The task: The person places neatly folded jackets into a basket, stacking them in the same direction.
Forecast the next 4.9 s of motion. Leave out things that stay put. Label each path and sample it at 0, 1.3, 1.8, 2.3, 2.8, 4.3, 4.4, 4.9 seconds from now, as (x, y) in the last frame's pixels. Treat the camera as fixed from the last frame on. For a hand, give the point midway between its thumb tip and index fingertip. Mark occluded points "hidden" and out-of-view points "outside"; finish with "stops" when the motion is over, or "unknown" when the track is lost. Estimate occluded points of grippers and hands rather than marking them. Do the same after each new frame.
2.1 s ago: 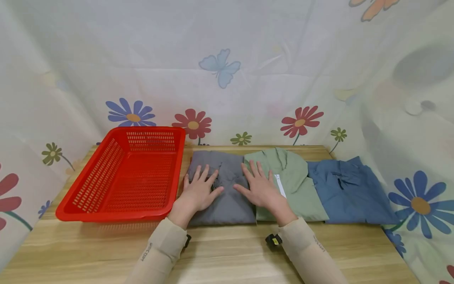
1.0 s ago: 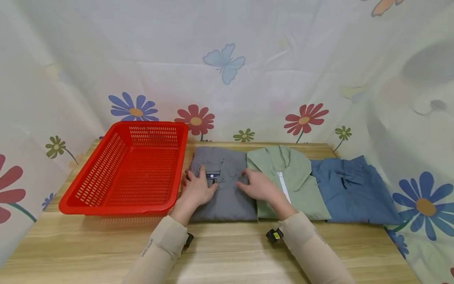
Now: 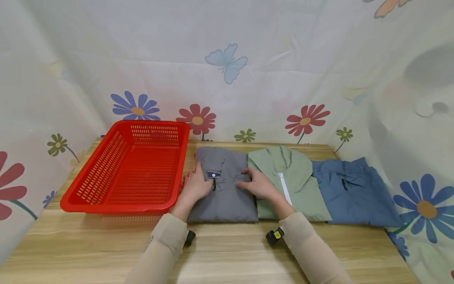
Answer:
folded gray jacket: (225, 185) (225, 188) (228, 191) (228, 186) (224, 179) (175, 168) (173, 168) (158, 169)
left hand: (202, 169) (204, 167) (207, 169) (206, 165) (197, 156) (151, 143) (150, 143) (139, 144)
right hand: (235, 176) (234, 178) (236, 176) (237, 171) (238, 161) (195, 143) (193, 142) (179, 143)

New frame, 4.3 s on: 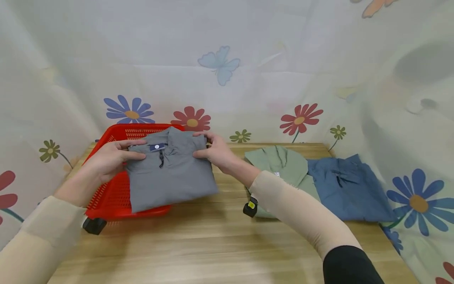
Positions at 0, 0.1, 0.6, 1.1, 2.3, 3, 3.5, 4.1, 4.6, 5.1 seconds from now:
folded gray jacket: (170, 170) (168, 170) (153, 171) (138, 172) (138, 178) stops
left hand: (146, 146) (145, 146) (133, 148) (122, 149) (111, 150) (125, 151) (146, 160) (171, 171) (189, 179) (206, 190)
right hand: (189, 145) (188, 144) (174, 146) (162, 149) (167, 152) (187, 158) (208, 174) (234, 177) (275, 166) (279, 174)

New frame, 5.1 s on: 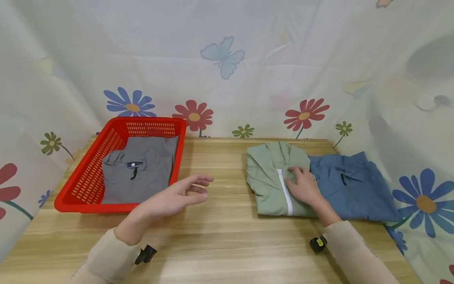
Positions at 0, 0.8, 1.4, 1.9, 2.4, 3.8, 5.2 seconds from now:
folded green jacket with white zipper: (283, 179) (266, 181) (249, 182) (241, 183) (238, 183) (244, 183) (243, 183)
left hand: (207, 187) (222, 189) (217, 180) (212, 175) (212, 173) (216, 171) (213, 168)
right hand: (282, 171) (266, 174) (250, 175) (244, 176) (247, 176) (262, 175) (262, 175)

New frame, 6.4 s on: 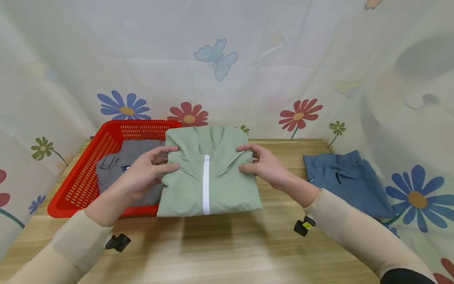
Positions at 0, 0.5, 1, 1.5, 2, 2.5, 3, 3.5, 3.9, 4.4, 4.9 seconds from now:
folded green jacket with white zipper: (209, 171) (190, 163) (170, 162) (145, 163) (132, 165) (125, 168) (123, 172) stops
left hand: (176, 155) (160, 148) (140, 149) (119, 149) (109, 152) (102, 154) (97, 153) (92, 150) (98, 153) (114, 157) (133, 162)
right hand: (233, 158) (216, 151) (197, 148) (176, 148) (165, 153) (157, 156) (157, 155) (165, 155) (178, 159) (198, 172) (216, 180)

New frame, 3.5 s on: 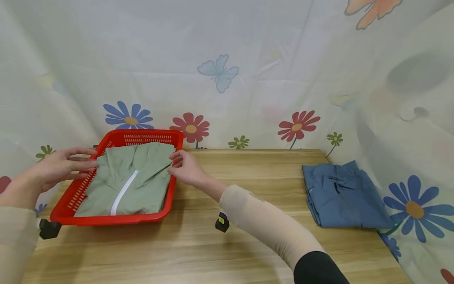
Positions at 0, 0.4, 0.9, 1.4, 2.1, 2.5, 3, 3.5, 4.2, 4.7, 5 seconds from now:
folded blue jacket: (343, 196) (343, 196) (343, 196) (343, 196) (343, 196) (343, 196) (343, 196) (342, 195) (326, 193) (303, 192) (292, 191)
left hand: (97, 157) (102, 161) (118, 164) (136, 170) (169, 187) (183, 197) (194, 206) (208, 224) (212, 233) stops
right hand: (168, 163) (181, 166) (199, 180) (217, 187) (253, 176) (276, 173) (300, 176) (314, 180) (296, 184) (277, 182) (269, 181)

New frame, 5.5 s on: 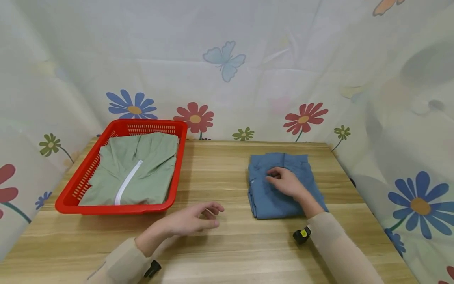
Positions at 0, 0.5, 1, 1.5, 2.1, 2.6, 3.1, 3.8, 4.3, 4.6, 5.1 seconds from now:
folded blue jacket: (284, 185) (271, 186) (256, 186) (253, 186) (255, 186) (257, 186) (257, 187) (254, 191) (254, 192) (251, 190) (241, 185)
left hand: (217, 214) (221, 198) (220, 182) (217, 180) (221, 176) (224, 172) (226, 172) (224, 179) (222, 179) (218, 176) (208, 168)
right hand: (261, 174) (249, 175) (235, 175) (250, 170) (271, 177) (272, 177) (271, 181) (272, 183) (271, 182) (268, 180) (260, 174)

